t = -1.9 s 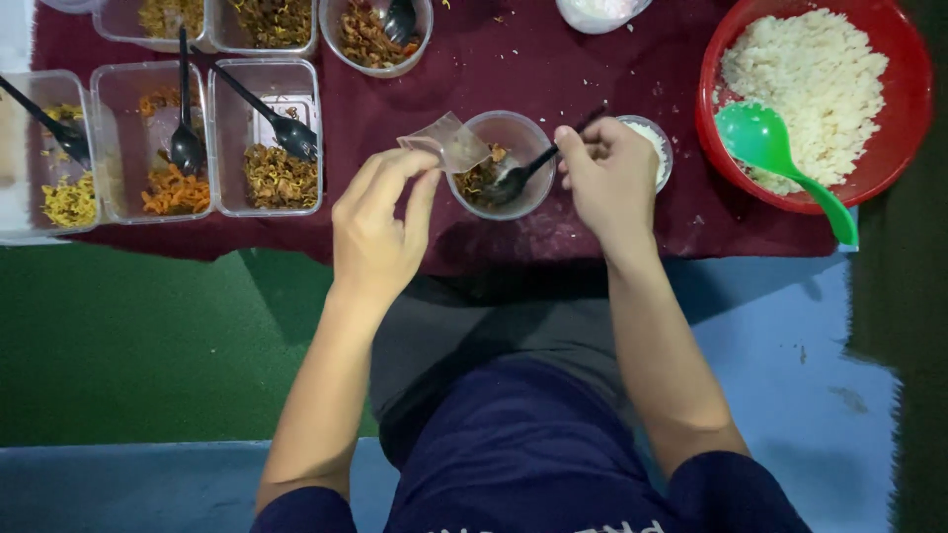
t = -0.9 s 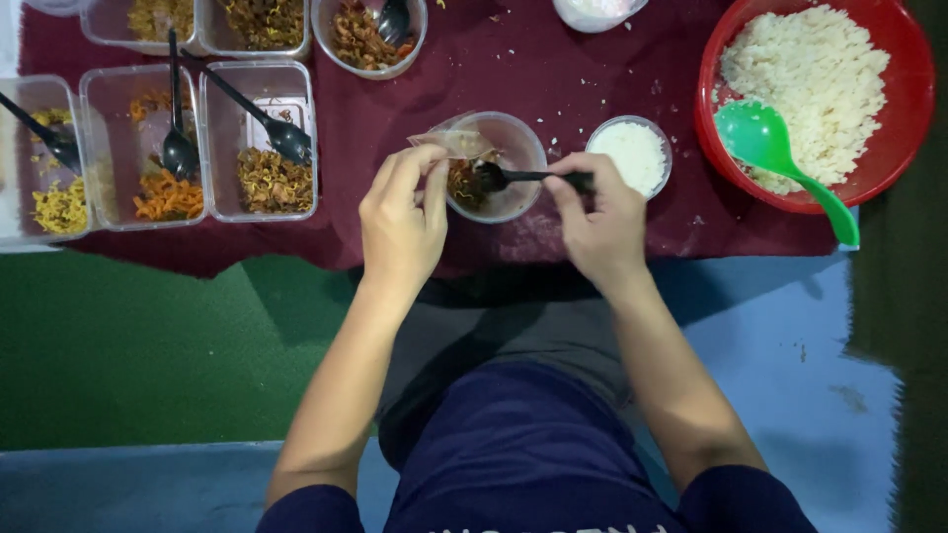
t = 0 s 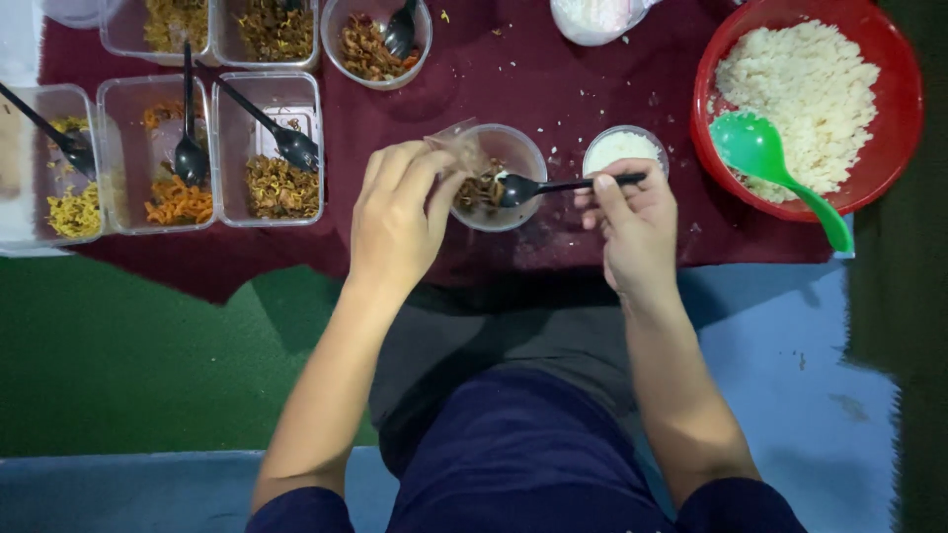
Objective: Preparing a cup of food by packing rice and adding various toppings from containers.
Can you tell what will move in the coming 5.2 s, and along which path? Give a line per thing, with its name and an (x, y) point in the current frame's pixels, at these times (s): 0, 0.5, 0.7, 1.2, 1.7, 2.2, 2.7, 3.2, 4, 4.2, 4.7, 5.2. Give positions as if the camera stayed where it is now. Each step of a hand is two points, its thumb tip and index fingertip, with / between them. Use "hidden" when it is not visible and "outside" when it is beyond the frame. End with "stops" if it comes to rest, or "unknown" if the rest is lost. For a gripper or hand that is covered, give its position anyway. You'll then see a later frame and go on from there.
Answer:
small clear zip bag: (461, 151) (495, 183) (493, 183) (494, 191) (491, 189) (462, 183) (461, 177) (463, 176) (477, 172) (494, 180) (491, 190) (463, 183)
black plastic spork: (560, 185) (591, 149) (565, 147) (537, 160) (529, 157) (547, 164) (557, 183) (531, 189) (609, 170) (618, 146) (563, 165) (540, 173)
left hand: (459, 169)/(449, 162) (476, 175)/(488, 173) (481, 178)/(487, 174) (488, 180)/(490, 180) (483, 176)/(493, 174) (441, 179)/(446, 185) (441, 177)/(447, 174) (450, 179)/(456, 173) (473, 170)/(475, 168) (472, 180)/(485, 174) (478, 188)/(470, 194) (450, 177)/(453, 181)
right hand: (602, 179)/(607, 175) (637, 138)/(647, 131) (595, 147)/(595, 130) (551, 162)/(546, 145) (541, 144)/(526, 140) (559, 165)/(552, 163) (583, 170)/(570, 169) (560, 177)/(547, 173) (665, 158)/(654, 151) (673, 134)/(664, 126) (596, 167)/(585, 163) (560, 181)/(549, 174)

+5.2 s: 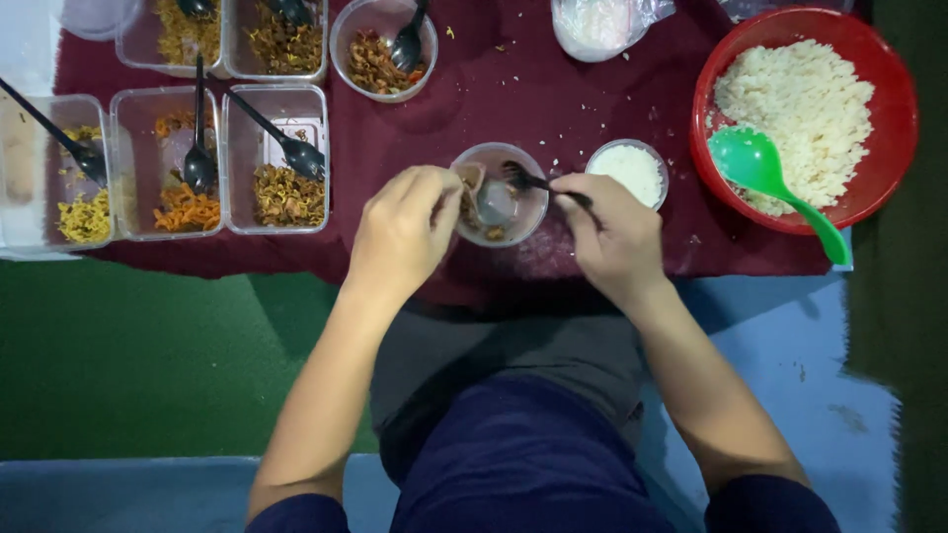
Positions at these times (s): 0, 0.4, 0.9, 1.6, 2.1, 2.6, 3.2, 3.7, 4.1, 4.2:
small clear zip bag: (468, 192) (446, 174) (445, 172) (465, 185) (468, 183) (487, 203) (462, 181) (462, 191) (466, 193) (472, 202)
black plastic spork: (544, 184) (533, 198) (544, 203) (535, 208) (596, 210) (561, 186) (558, 193) (542, 200) (570, 197) (587, 194)
left hand: (455, 187)/(458, 190) (431, 171)/(435, 169) (436, 175)/(438, 173) (451, 180)/(451, 183) (462, 181)/(465, 184) (478, 206)/(491, 195) (455, 180)/(452, 185) (452, 188)/(448, 192) (457, 193)/(455, 196) (466, 197)/(466, 198)
right hand: (563, 192)/(552, 184) (567, 198)/(552, 194) (571, 198)/(559, 196) (562, 202)/(552, 196) (646, 201)/(637, 195) (581, 191)/(578, 180) (581, 188)/(575, 187) (573, 193)/(566, 187) (613, 195)/(607, 190) (636, 192)/(631, 187)

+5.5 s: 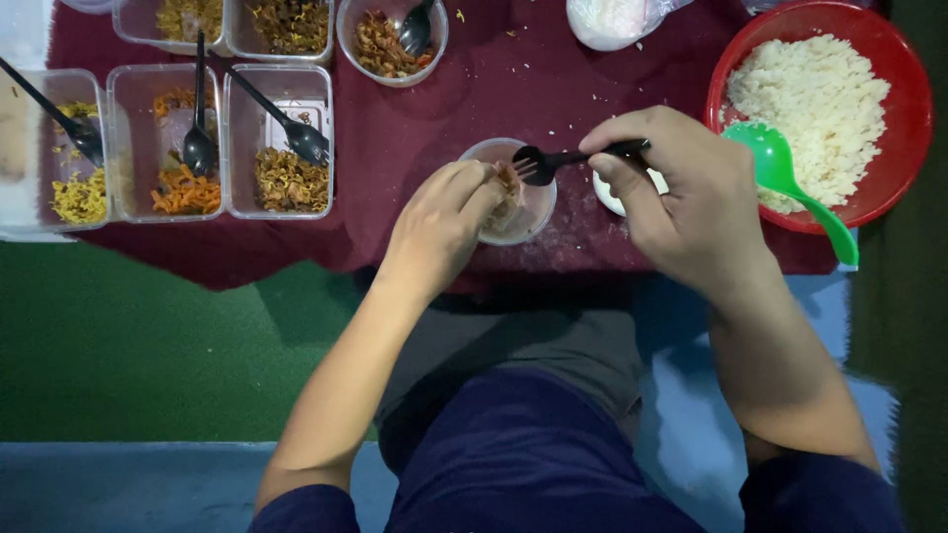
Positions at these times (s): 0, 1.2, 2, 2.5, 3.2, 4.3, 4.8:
small clear zip bag: (501, 197) (500, 207) (483, 177) (463, 170) (492, 189) (470, 187) (534, 238)
black plastic spork: (575, 157) (545, 181) (575, 194) (532, 204) (617, 176) (540, 207) (533, 213)
left hand: (493, 189)/(493, 198) (493, 191)/(497, 191) (464, 165)/(460, 165) (447, 159)/(443, 165) (478, 176)/(487, 181) (469, 170)/(463, 172) (534, 219)/(538, 217)
right hand: (598, 150)/(591, 147) (545, 179)/(532, 174) (603, 180)/(591, 182) (566, 192)/(555, 188) (670, 175)/(662, 173) (563, 215)/(562, 208) (540, 219)/(542, 210)

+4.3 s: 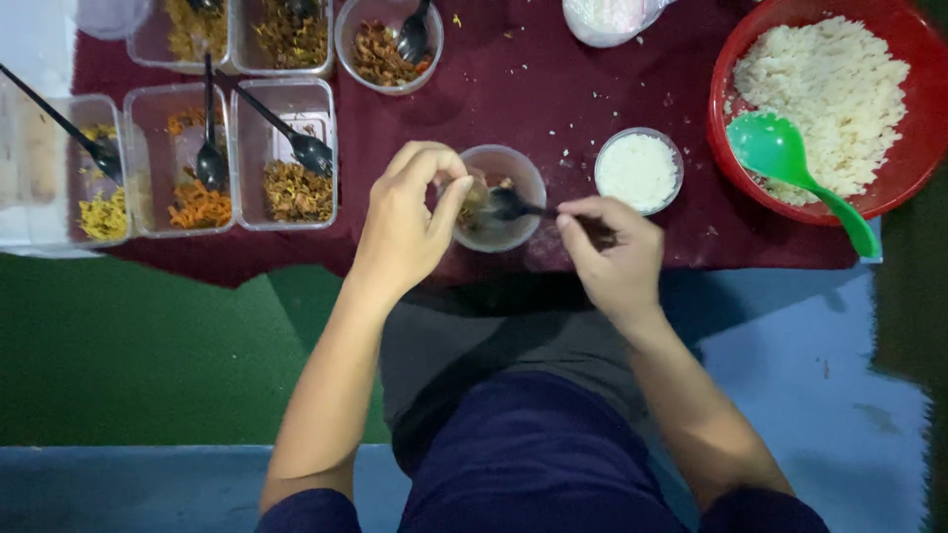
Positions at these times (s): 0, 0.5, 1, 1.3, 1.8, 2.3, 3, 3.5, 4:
small clear zip bag: (468, 192) (530, 243) (536, 243) (529, 259) (527, 276) (608, 251) (615, 261) (549, 214) (511, 177)
black plastic spork: (539, 210) (530, 218) (517, 228) (517, 228) (517, 228) (532, 216) (501, 11) stops
round clear plastic cup with mixed toppings: (495, 198) (495, 198) (495, 198) (495, 198) (495, 198) (495, 194) (500, 24) stops
left hand: (467, 176)/(460, 178) (530, 224)/(532, 222) (531, 243)/(533, 240) (522, 250)/(525, 249) (517, 265)/(511, 266) (457, 177)/(450, 169) (483, 82)/(450, 70) (555, 232)/(541, 207) (538, 234)/(527, 181)
right hand: (565, 217)/(563, 210) (537, 224)/(538, 214) (543, 239)/(543, 236) (532, 249)/(533, 252) (537, 268)/(545, 267) (632, 242)/(630, 237) (640, 253)/(638, 246) (588, 227)/(587, 206) (604, 213)/(693, 150)

